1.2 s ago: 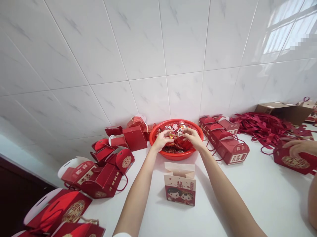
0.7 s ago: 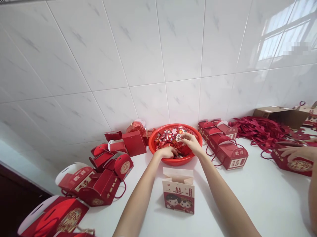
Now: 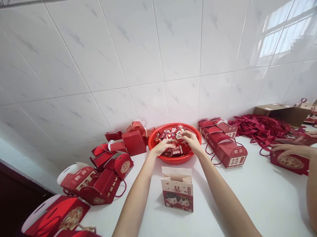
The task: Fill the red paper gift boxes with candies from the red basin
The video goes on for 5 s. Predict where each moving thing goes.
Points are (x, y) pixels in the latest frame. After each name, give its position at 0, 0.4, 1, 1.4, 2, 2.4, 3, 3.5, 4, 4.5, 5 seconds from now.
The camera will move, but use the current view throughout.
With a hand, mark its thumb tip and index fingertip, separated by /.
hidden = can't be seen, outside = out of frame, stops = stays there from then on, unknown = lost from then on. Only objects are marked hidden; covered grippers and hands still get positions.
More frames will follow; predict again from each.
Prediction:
cream and red gift box with cartoon couple: (178, 192) (178, 192) (178, 192) (178, 192) (178, 192) (178, 192) (179, 193) (180, 185) (177, 174) (180, 177) (175, 173)
dark red candy packet with white emblem: (179, 135) (179, 134) (180, 132) (186, 126) (191, 129) (188, 130) (188, 129) (186, 133) (173, 157) hidden hidden
small red wrapped candy: hidden hidden (167, 136) (170, 144) hidden hidden hidden hidden hidden hidden hidden
left hand: (176, 148)/(178, 144) (176, 145)/(176, 138) (172, 139)/(171, 137) (170, 150)/(172, 146) (178, 172)/(181, 163) (182, 161)/(188, 153) (176, 177)/(193, 173) (172, 167)/(177, 168) (173, 168)/(176, 158) (174, 167)/(179, 161) (168, 166)/(175, 154)
right hand: (182, 138)/(182, 135) (181, 137)/(182, 135) (182, 134)/(183, 133) (189, 130)/(191, 129) (195, 133)/(196, 130) (191, 133)/(192, 131) (191, 133)/(192, 132) (188, 136)/(190, 134) (179, 158)/(176, 159) (181, 148)/(180, 149) (182, 162)/(177, 157)

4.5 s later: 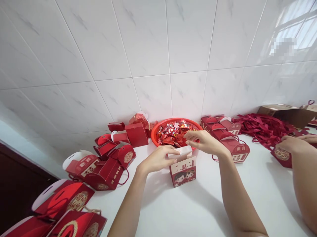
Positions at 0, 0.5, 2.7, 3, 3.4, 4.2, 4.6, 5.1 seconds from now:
cream and red gift box with cartoon couple: (182, 169) (178, 165) (245, 133) stops
red gift box with red cord handles: (126, 155) (126, 155) hidden hidden (146, 161) (169, 169) (168, 175) (165, 177)
left hand: (177, 159)/(182, 154) (172, 158)/(179, 147) (147, 142)/(151, 142) (127, 141)/(132, 139) (145, 144)/(148, 143) (166, 179)/(169, 164) (169, 171)/(169, 159) (153, 178)/(161, 156)
right hand: (186, 142)/(184, 142) (186, 155)/(180, 150) (130, 158)/(125, 151) unknown

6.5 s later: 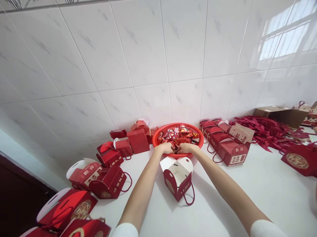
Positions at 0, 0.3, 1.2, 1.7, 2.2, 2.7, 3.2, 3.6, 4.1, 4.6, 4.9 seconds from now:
handful of red wrapped candies: hidden hidden (186, 132) (192, 136) (195, 135) (197, 135) (199, 136) (197, 135) (193, 132) (195, 130) (195, 130)
right hand: (178, 154)/(177, 155) (180, 145)/(178, 145) (185, 135)/(185, 129) (188, 130)/(189, 129) (192, 128)/(193, 128) (197, 128)/(197, 128) (200, 128)/(201, 128) (200, 128)/(201, 128) (191, 128)/(193, 127) stops

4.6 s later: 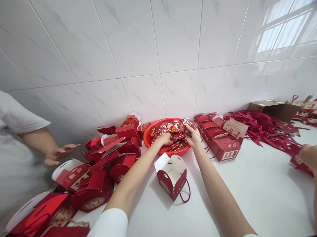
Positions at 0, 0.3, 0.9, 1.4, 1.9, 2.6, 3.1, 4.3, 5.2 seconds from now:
handful of red wrapped candies: (187, 126) (187, 126) (187, 127) (183, 141) (194, 132) (177, 157) hidden hidden hidden
left hand: (173, 143)/(172, 143) (175, 144)/(176, 142) (172, 151)/(176, 147) (165, 161)/(168, 159) (172, 148)/(175, 146) (169, 140)/(172, 136) (163, 161)/(163, 163) (169, 180)/(176, 166) (169, 176)/(175, 165)
right hand: (184, 124)/(187, 122) (184, 124)/(187, 123) (187, 124)/(189, 124) (177, 147)/(177, 143) (187, 127)/(192, 131) (170, 149)/(169, 146) (180, 173)/(174, 156) (180, 173)/(180, 171) (181, 174)/(183, 170)

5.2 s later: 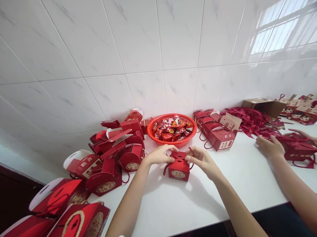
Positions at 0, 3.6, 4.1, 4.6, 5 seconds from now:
red gift box with red cord handles: (179, 166) (200, 109) stops
red gift box with gold rope handles: (132, 158) (131, 162) (147, 156) (171, 164) (172, 162)
right hand: (186, 156)/(186, 155) (130, 167)/(125, 153) (156, 152)/(159, 152) (178, 153)/(182, 153) (181, 154)/(185, 154)

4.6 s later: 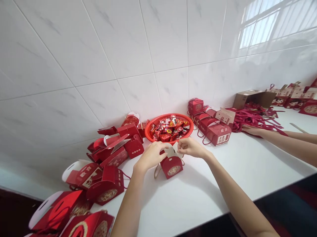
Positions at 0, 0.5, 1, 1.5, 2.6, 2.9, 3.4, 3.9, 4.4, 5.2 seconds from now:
bunch of red and white wrapped candies: hidden hidden hidden hidden hidden (158, 132) (167, 128) (173, 125) (173, 125) (199, 117)
left hand: (166, 153)/(172, 150) (170, 151)/(167, 158) (159, 167)/(166, 158) (162, 169)/(164, 154) (157, 156)/(159, 149) (157, 154)/(160, 148) (165, 135)/(165, 128) (159, 125)/(161, 130) (163, 125)/(166, 126) (182, 131)/(178, 131)
right hand: (177, 152)/(181, 151) (180, 152)/(184, 152) (181, 153)/(184, 154) (182, 146)/(183, 149) (154, 140)/(153, 140) (158, 133)/(157, 133) (164, 129)/(166, 129) (172, 126)/(171, 122) (171, 123)/(174, 124) (197, 113)/(199, 114)

